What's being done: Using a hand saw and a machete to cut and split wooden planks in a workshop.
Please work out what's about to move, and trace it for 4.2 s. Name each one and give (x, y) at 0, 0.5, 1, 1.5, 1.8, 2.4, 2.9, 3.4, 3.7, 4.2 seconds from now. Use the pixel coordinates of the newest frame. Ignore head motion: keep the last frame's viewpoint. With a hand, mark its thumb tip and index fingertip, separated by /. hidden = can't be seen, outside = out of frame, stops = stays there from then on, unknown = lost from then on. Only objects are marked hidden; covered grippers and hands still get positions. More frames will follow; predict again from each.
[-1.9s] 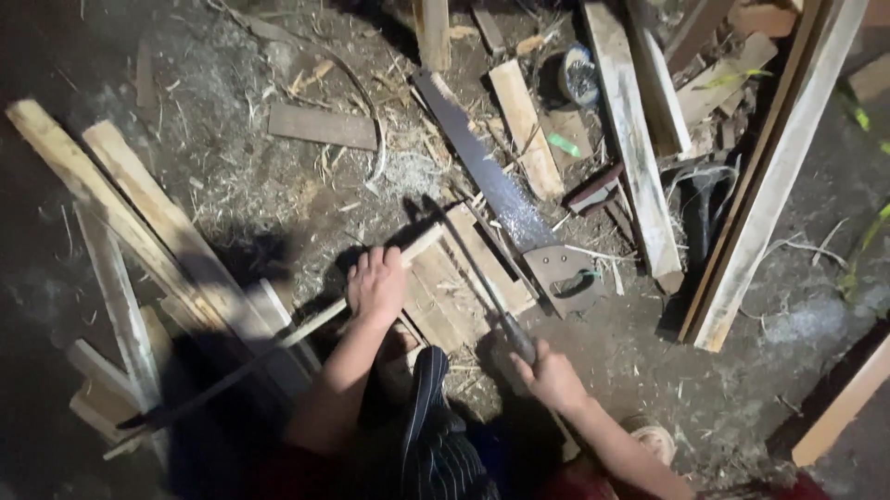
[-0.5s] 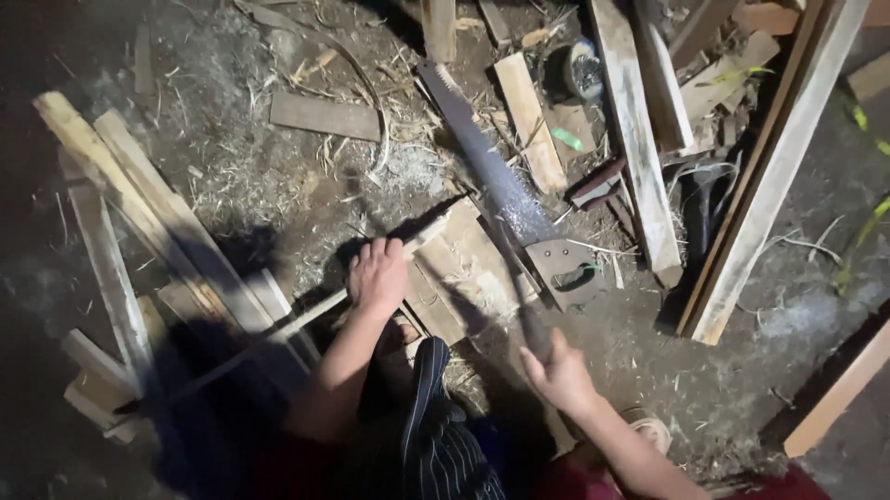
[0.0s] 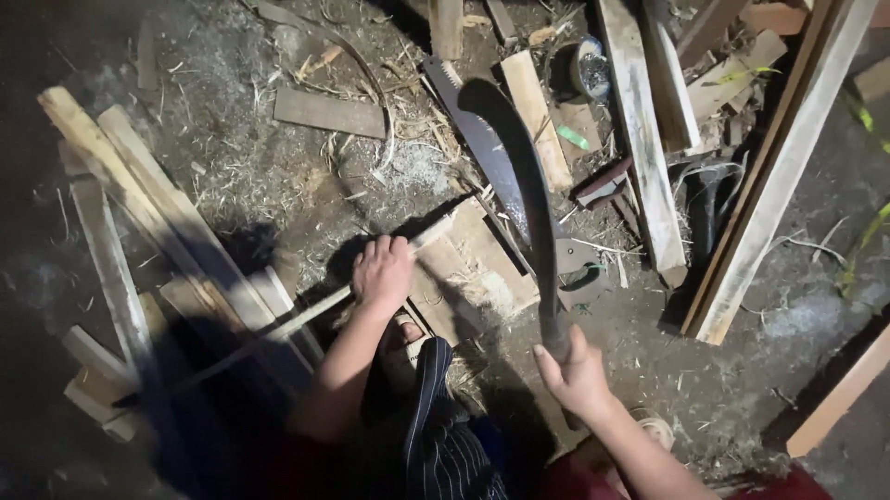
curved machete with long handle: (545, 257) (508, 302) (514, 304) (518, 304) (512, 297) (512, 300) (506, 304) (500, 302) (532, 282) (501, 285)
long thin pale wooden plank: (298, 322) (300, 329) (307, 335) (316, 337) (316, 342) (320, 341) (321, 349) stops
left hand: (409, 257)/(400, 250) (394, 258)/(401, 251) (421, 270)/(408, 249) (385, 303)/(361, 301) (373, 300)/(353, 306) (367, 310)/(368, 286) (365, 319)/(372, 293) (369, 320)/(369, 307) (370, 319)/(368, 299) (370, 313)/(368, 312)
right hand: (538, 350)/(557, 348) (527, 359)/(534, 363) (527, 356)/(534, 344) (532, 362)/(548, 368) (532, 356)/(544, 343) (533, 361)/(548, 351) (526, 361)/(547, 359) (521, 361)/(539, 350) (543, 354)/(561, 336) (535, 353)/(549, 336)

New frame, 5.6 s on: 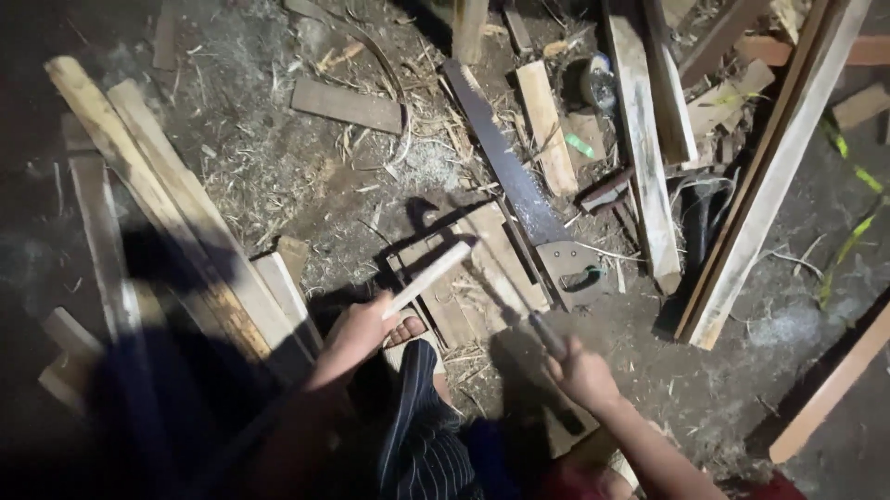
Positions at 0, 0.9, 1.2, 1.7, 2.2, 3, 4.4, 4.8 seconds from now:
left hand: (396, 314)/(389, 308) (393, 317)/(389, 306) (390, 313)/(386, 301) (387, 315)/(385, 302) (386, 313)/(386, 301) (389, 313)/(387, 300) (386, 310)/(385, 292) (384, 311)/(384, 291)
right hand: (546, 357)/(561, 351) (547, 354)/(565, 342) (543, 358)/(556, 347) (538, 358)/(555, 354) (535, 348)/(555, 334) (540, 349)/(555, 341) (539, 359)/(554, 351) (540, 356)/(557, 350)

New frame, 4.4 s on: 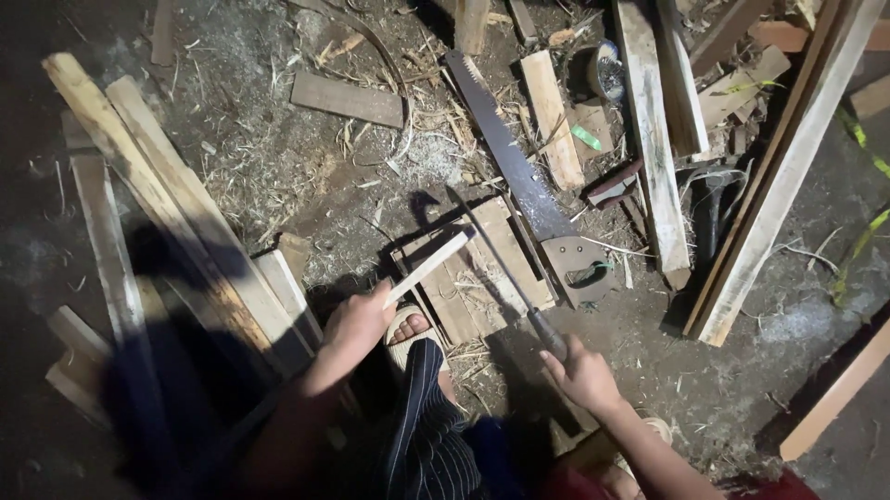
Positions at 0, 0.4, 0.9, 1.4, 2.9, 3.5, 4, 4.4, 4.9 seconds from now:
curved machete with long handle: (521, 296) (526, 293) (605, 258) (549, 256) (567, 259) (565, 255) (548, 240) (543, 211) (543, 211)
long thin pale wooden plank: (346, 335) (347, 334) (346, 332) (346, 332) (350, 332) (355, 331) (368, 335) (374, 333) (383, 338)
left hand: (389, 306)/(387, 288) (387, 307)/(387, 287) (390, 307)/(384, 296) (391, 304)/(386, 286) (399, 310)/(393, 295) (409, 312)/(403, 270) (417, 323)/(415, 293) (424, 326)/(421, 297) (427, 332)/(413, 303)
right hand: (544, 355)/(560, 348) (544, 352)/(562, 346) (572, 359)/(590, 347) (565, 347)/(585, 328) (571, 344)/(586, 336) (574, 323)/(594, 313) (555, 285)/(567, 264) (515, 243)/(526, 235) (524, 246)/(530, 248)

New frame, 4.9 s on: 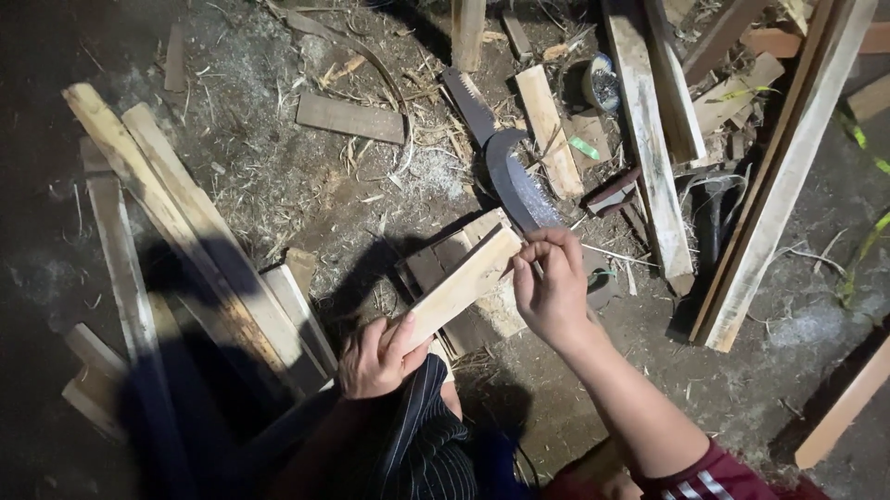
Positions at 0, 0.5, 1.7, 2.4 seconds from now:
long thin pale wooden plank: (384, 350) (386, 355) (389, 352) (401, 342)
left hand: (427, 343)/(413, 315) (431, 348)/(418, 319) (433, 348)/(421, 321) (437, 327)/(435, 304)
right hand: (520, 256)/(526, 258) (535, 260)/(531, 277) (508, 279)/(512, 281) (589, 263)/(589, 272)

